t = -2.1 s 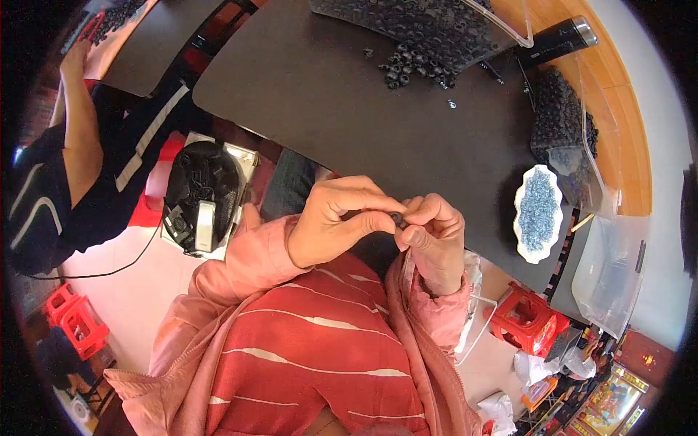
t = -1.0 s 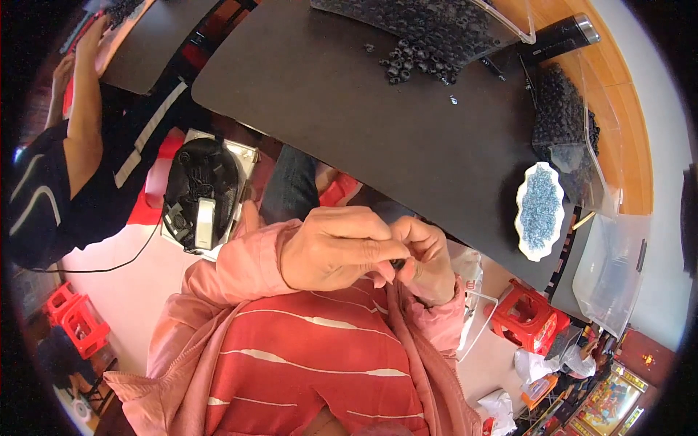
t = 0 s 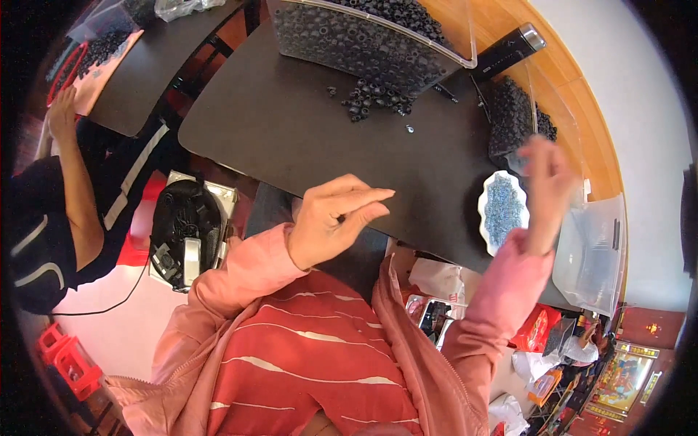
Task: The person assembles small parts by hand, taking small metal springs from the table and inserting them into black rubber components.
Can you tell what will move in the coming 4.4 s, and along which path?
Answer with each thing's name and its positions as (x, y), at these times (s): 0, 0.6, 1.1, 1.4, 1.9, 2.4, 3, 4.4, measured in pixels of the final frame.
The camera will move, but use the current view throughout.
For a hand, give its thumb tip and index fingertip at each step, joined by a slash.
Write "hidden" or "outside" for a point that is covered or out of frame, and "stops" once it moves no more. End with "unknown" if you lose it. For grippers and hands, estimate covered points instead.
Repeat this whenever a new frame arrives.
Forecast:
black hollow rubber component: hidden hidden hidden (387, 109) (377, 139) (355, 178) (339, 178) (351, 200)
left hand: (380, 214)/(386, 195) (361, 202)/(366, 199) (359, 203)/(364, 200) (357, 198)/(361, 195) (340, 170)/(354, 159) (351, 177)/(362, 169) (329, 174)/(346, 168) (343, 205)/(357, 184)
right hand: (534, 143)/(529, 145) (422, 123)/(425, 119) (392, 115)/(394, 104) (387, 113)/(391, 105) (380, 149)/(386, 135) (440, 123)/(433, 120) (482, 107)/(483, 102) (469, 117)/(469, 115)

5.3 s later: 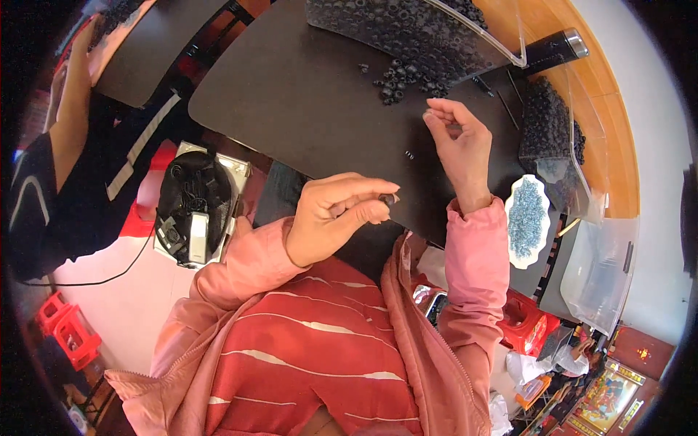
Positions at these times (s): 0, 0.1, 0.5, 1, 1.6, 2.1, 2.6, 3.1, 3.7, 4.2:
black hollow rubber component: (388, 199) (387, 195) (399, 172) (383, 145) (384, 175) (394, 203) (393, 208) (388, 210) (388, 213) (390, 218)
small metal spring: (410, 155) (410, 155) (410, 155) (410, 155) (410, 155) (430, 189) (439, 228) (408, 222) (404, 225) (406, 231)
left hand: (381, 211)/(391, 183) (379, 197)/(394, 180) (395, 170)/(407, 166) (368, 137)/(389, 138) (363, 164)/(390, 171) (379, 204)/(395, 192) (374, 202)/(395, 199) (376, 206)/(391, 200) (376, 217)/(384, 207) (381, 222)/(388, 212)
right hand: (432, 115)/(432, 103) (430, 118)/(431, 106) (442, 124)/(443, 115) (432, 146)/(434, 133) (415, 182)/(421, 170) (425, 187)/(427, 178) (416, 212)/(420, 196) (401, 207)/(403, 184) (391, 224)/(397, 215) (402, 218)/(399, 213)

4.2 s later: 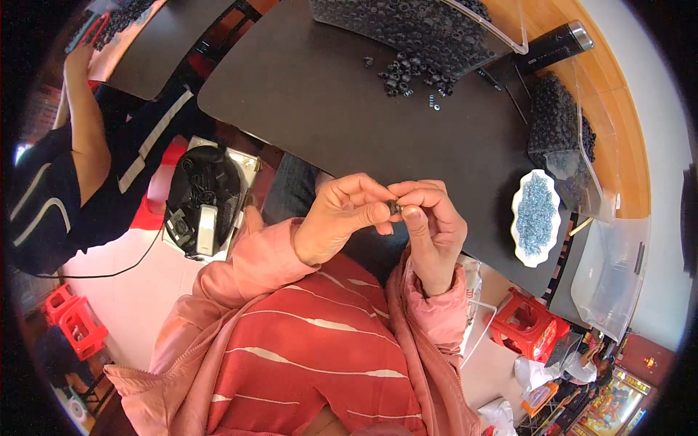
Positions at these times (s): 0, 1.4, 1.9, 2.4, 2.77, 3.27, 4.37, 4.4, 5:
black hollow rubber component: (392, 207) (373, 191) (375, 190) (372, 189) (390, 196) (396, 206) (388, 214) stops
small metal spring: (397, 208) (373, 189) (374, 187) (371, 186) (391, 195) (397, 207) hidden hidden hidden
small black plunger insert: hidden hidden (447, 94) (446, 137) (415, 196) (408, 212) (395, 217) stops
left hand: (382, 211)/(390, 202) (362, 191)/(377, 185) (363, 187)/(378, 185) (362, 189)/(377, 183) (382, 200)/(394, 189) (387, 211)/(399, 197) (381, 217)/(390, 206) stops
right hand: (404, 207)/(401, 203) (464, 97)/(466, 92) (449, 95)/(456, 95) (454, 135)/(442, 129) (424, 202)/(419, 193) (420, 214)/(413, 215) (404, 217)/(397, 214) (404, 217)/(397, 215) (406, 219)/(400, 222)

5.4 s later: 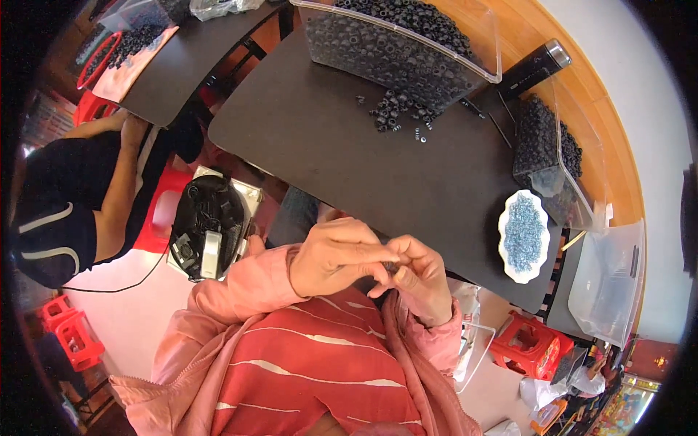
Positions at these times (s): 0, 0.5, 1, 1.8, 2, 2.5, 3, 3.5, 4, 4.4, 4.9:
black hollow rubber component: (390, 266) (394, 249) (397, 234) (397, 242) (397, 242) hidden hidden hidden hidden hidden hidden
small black plunger insert: (394, 268) (399, 251) (403, 234) hidden hidden hidden hidden hidden hidden hidden hidden
black hollow rubber component: hidden hidden hidden hidden hidden hidden hidden hidden hidden (362, 192) (370, 216)
small metal spring: (396, 128) (396, 128) (396, 128) (396, 128) (396, 128) (396, 128) hidden hidden hidden hidden (388, 215)
left hand: (377, 271)/(398, 257) (382, 272)/(406, 258) (389, 239)/(399, 222) (387, 250)/(396, 236) (395, 255)/(401, 230) (392, 236)/(391, 231) (381, 227)/(380, 227) (355, 180)/(366, 164) (359, 195)/(372, 188) (347, 185)/(369, 179) (354, 201)/(380, 208)
right hand: (397, 266)/(385, 254) (399, 271)/(391, 272) (431, 223)/(390, 230) (411, 232)/(391, 247) (411, 236)/(394, 240) (595, 152)/(598, 150) (405, 134)/(405, 120) (398, 136)/(404, 126) (408, 160)/(406, 146) (418, 143)/(419, 136) (395, 213)/(388, 207)

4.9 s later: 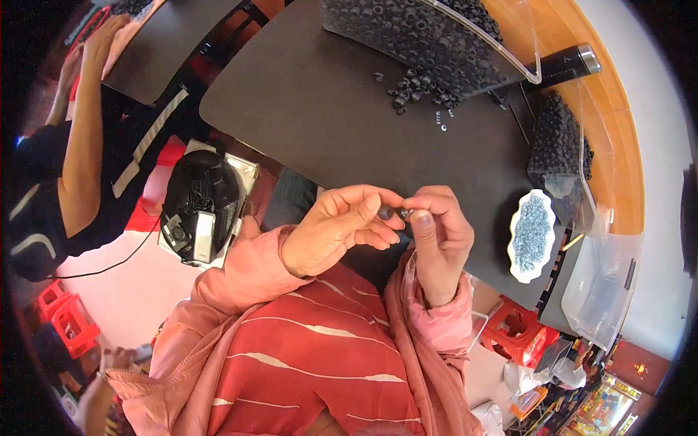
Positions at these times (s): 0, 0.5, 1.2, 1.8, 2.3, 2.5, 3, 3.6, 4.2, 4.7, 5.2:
black hollow rubber component: (385, 213) (384, 222) (386, 200) (402, 194) (415, 190) (409, 193) (380, 190) (386, 205) (396, 228) stops
small metal spring: (406, 214) (403, 206) (400, 197) hidden hidden hidden (412, 184) (431, 213) (399, 228) stops
left hand: (369, 196)/(396, 203) (377, 212)/(394, 213) (375, 196)/(395, 199) (405, 208)/(421, 209) (402, 183)/(424, 193) (395, 187)/(419, 193) (362, 186)/(387, 184) (367, 196)/(397, 199) (381, 230)/(402, 217) (380, 221)/(403, 215) (385, 226)/(406, 216)
right hand: (414, 214)/(407, 206) (395, 232)/(397, 222) (430, 182)/(431, 168) (440, 104)/(443, 99) (457, 114)/(458, 111) (461, 161)/(459, 154) (428, 194)/(434, 183) (433, 215)/(430, 203) (404, 237)/(404, 220) (427, 235)/(415, 228) (437, 239)/(427, 226)

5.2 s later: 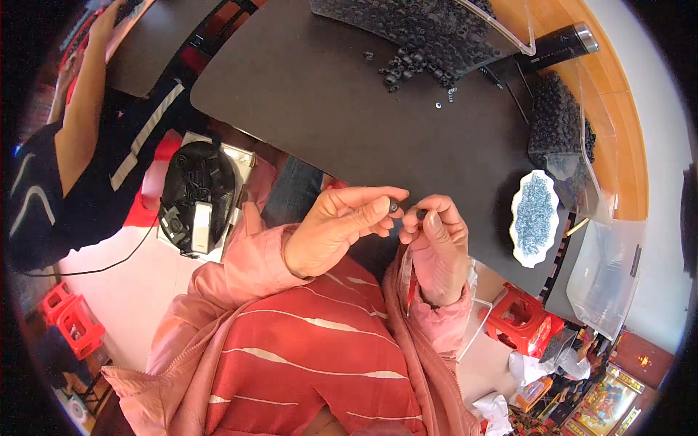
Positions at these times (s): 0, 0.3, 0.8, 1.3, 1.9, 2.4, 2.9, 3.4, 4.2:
black hollow rubber component: (393, 206) (391, 204) (400, 220) (399, 221) (401, 229) (406, 256) (409, 235) (408, 232) (414, 222)
small metal spring: (394, 207) (393, 205) (402, 221) hidden hidden hidden hidden hidden hidden
small black plunger insert: (421, 214) (422, 215) (415, 228) (408, 223) (406, 231) (410, 257) (413, 238) (415, 232) hidden
left hand: (378, 204)/(400, 194) (377, 204)/(399, 194) (395, 226)/(410, 211) (396, 229)/(406, 209) (392, 233)/(405, 216) (386, 255)/(414, 245) (402, 239)/(418, 221) (396, 238)/(413, 219) (407, 232)/(420, 211)
right hand: (433, 217)/(422, 205) (430, 221)/(424, 207) (426, 234)/(419, 228) (418, 224)/(411, 229) (412, 233)/(411, 233) (421, 258)/(402, 245) (422, 237)/(408, 225) (433, 229)/(400, 217) (425, 224)/(419, 223)

